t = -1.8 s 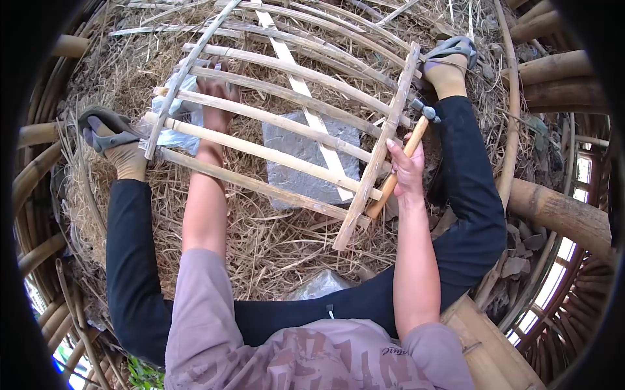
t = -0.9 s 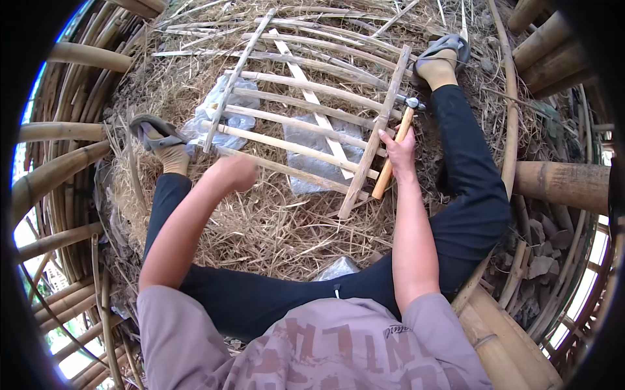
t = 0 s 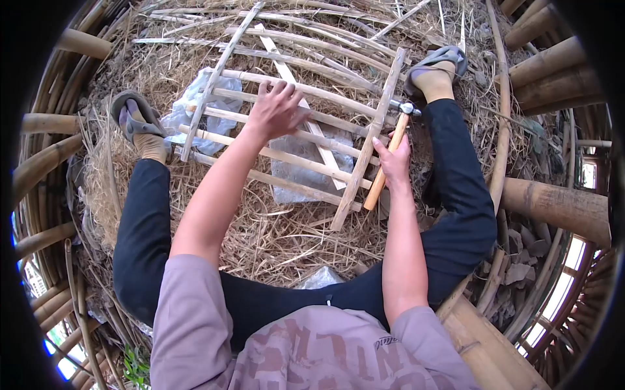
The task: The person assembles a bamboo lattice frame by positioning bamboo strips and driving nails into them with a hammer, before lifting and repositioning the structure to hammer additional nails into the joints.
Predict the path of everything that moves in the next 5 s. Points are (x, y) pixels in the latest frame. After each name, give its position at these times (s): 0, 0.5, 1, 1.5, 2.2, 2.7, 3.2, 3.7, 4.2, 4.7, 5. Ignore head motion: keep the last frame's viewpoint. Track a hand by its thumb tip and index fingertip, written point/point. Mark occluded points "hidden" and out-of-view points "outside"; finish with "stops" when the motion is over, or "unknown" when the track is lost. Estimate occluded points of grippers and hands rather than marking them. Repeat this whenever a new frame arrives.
bamboo lattice frame: (293, 109) (302, 112) (286, 108) (285, 113) (293, 155) (276, 168) (264, 173) (268, 180) (267, 173) (264, 171) (262, 170)
wooden-handled hammer: (391, 152) (393, 156) (426, 150) (427, 154) (405, 165) (416, 166) (391, 167) (375, 176) (356, 175) (349, 171) (345, 175)
left hand: (305, 111)/(295, 93) (292, 95)/(273, 81) (287, 98)/(257, 97) (274, 109)/(256, 132) (280, 154)/(271, 173) (269, 171)/(260, 190) (248, 181)/(243, 196) (276, 177)/(245, 168) (327, 141)/(292, 113) unknown
right hand: (373, 140)/(389, 137) (372, 140)/(391, 139) (416, 123)/(425, 131) (424, 125)/(425, 135) (411, 135)/(403, 142) (425, 132)/(416, 140) (391, 137)/(385, 147) (374, 149)/(366, 152) (354, 152)/(350, 148) (356, 147)/(351, 143) (347, 153)/(343, 146)

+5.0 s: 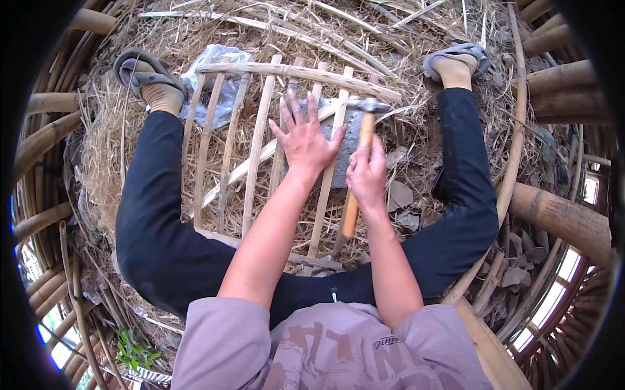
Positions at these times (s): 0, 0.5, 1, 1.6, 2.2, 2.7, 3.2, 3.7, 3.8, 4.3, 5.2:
wooden-handled hammer: (360, 164) (364, 159) (368, 156) (365, 147) (371, 136) (371, 131) (370, 124) (376, 130) (378, 130) (374, 138) (373, 137)
right hand: (365, 141)/(361, 133) (369, 137)/(364, 130) (367, 137)/(362, 133) (360, 136)/(367, 117) (359, 132)/(363, 114) (360, 129)/(362, 111) (359, 123)/(359, 101) (367, 128)/(366, 106) (366, 130)/(364, 109) (364, 137)/(360, 114) (365, 135)/(362, 114)

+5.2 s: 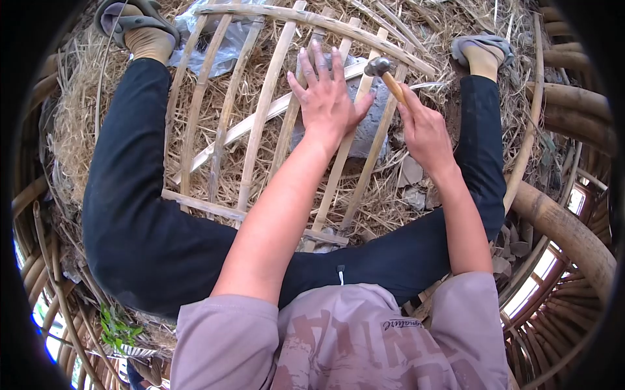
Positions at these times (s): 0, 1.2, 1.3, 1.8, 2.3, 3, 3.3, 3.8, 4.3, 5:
wooden-handled hammer: (410, 109) (416, 102) (417, 103) (433, 96) (411, 109) (414, 104) (406, 107) (405, 103) (408, 100) (407, 106)
right hand: (401, 105)/(401, 82) (403, 101)/(405, 75) (407, 101)/(413, 73) (425, 95)/(431, 82) (402, 98)/(405, 99) (397, 98)/(403, 100) (398, 99)/(402, 98) (398, 98)/(403, 97) (396, 94)/(401, 95) (396, 102)/(402, 102)

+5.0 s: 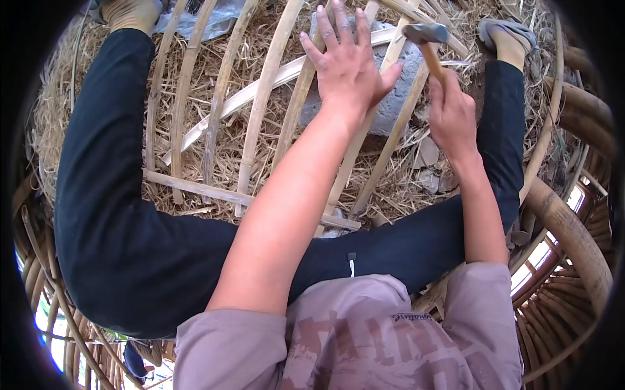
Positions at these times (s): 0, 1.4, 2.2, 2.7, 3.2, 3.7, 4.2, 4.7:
bamboo lattice frame: (275, 84) (297, 92) (290, 89) (376, 38) outside (351, 3) (334, 19) (367, 17)
wooden-handled hammer: (442, 86) (488, 156) (495, 158) (515, 168) (534, 185) (528, 178) (522, 171) (509, 163)
left hand: (393, 56)/(359, 5) (326, 25)/(277, 16) (292, 58)/(272, 49) (400, 8)/(373, 1) outside outside outside outside
right hand: (431, 80)/(436, 81) (502, 133)/(487, 138) (515, 135)/(502, 140) (536, 151)/(523, 149) (553, 176)/(541, 167) (546, 169)/(533, 160) (537, 161)/(523, 152) (526, 148)/(511, 142)

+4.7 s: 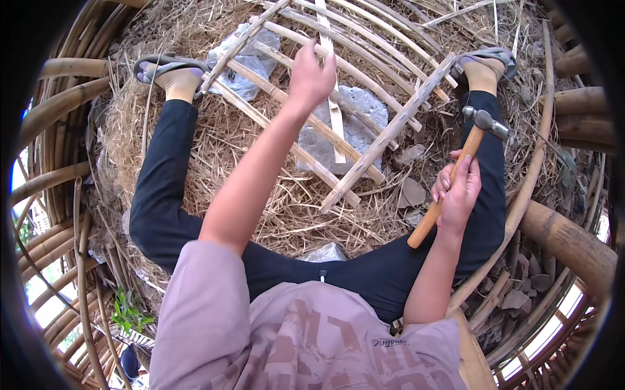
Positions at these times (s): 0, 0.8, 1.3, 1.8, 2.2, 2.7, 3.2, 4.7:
bamboo lattice frame: (330, 86) (330, 81) (309, 76) (309, 81) (305, 83) (313, 79) (310, 76) (300, 81)
wooden-handled hammer: (454, 175) (418, 164) (409, 167) (391, 178) (393, 171) (390, 165) (382, 164) (397, 151)
left hand: (333, 57)/(311, 44) (336, 87)/(312, 82) (333, 77)/(302, 74) (330, 79)/(305, 74) (318, 80)/(301, 65) (331, 98)/(320, 70) (314, 72)/(296, 68) (323, 88)/(290, 79)
right hand: (468, 155)/(453, 156) (416, 141)/(415, 154) (402, 150)/(401, 159) (374, 185)/(386, 175) (381, 177)/(389, 167) (382, 168)/(379, 159) (364, 177)/(375, 162) (385, 161)/(391, 150)

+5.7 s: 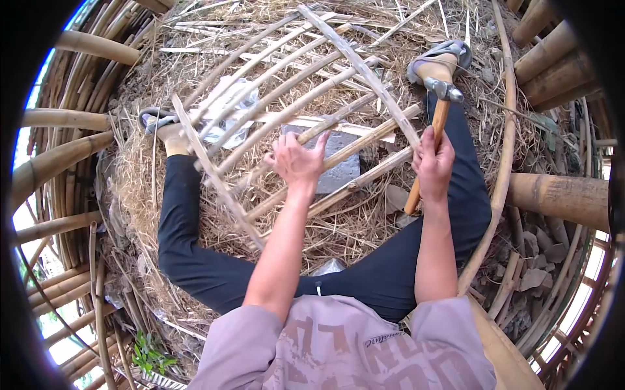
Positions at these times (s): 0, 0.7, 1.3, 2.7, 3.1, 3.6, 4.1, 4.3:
bamboo lattice frame: (293, 122) (290, 156) (304, 161) (288, 163) (283, 181) (280, 183) stops
wooden-handled hammer: (431, 141) (416, 156) (419, 158) (395, 151) (394, 158) (376, 163) (366, 167) (360, 163)
left hand: (330, 133)/(300, 141) (319, 144)/(316, 163) (332, 156)/(329, 159) (314, 153)/(312, 160) (301, 174)/(302, 182) (300, 181)/(296, 186) (327, 149)/(294, 131) (327, 150)/(297, 131)
right hand: (428, 128)/(420, 141) (413, 139)/(409, 149) (419, 138)/(414, 153) (388, 144)/(388, 155) (387, 146)/(386, 158) (366, 151)/(363, 160) (359, 151)/(353, 155) (352, 145)/(347, 150)

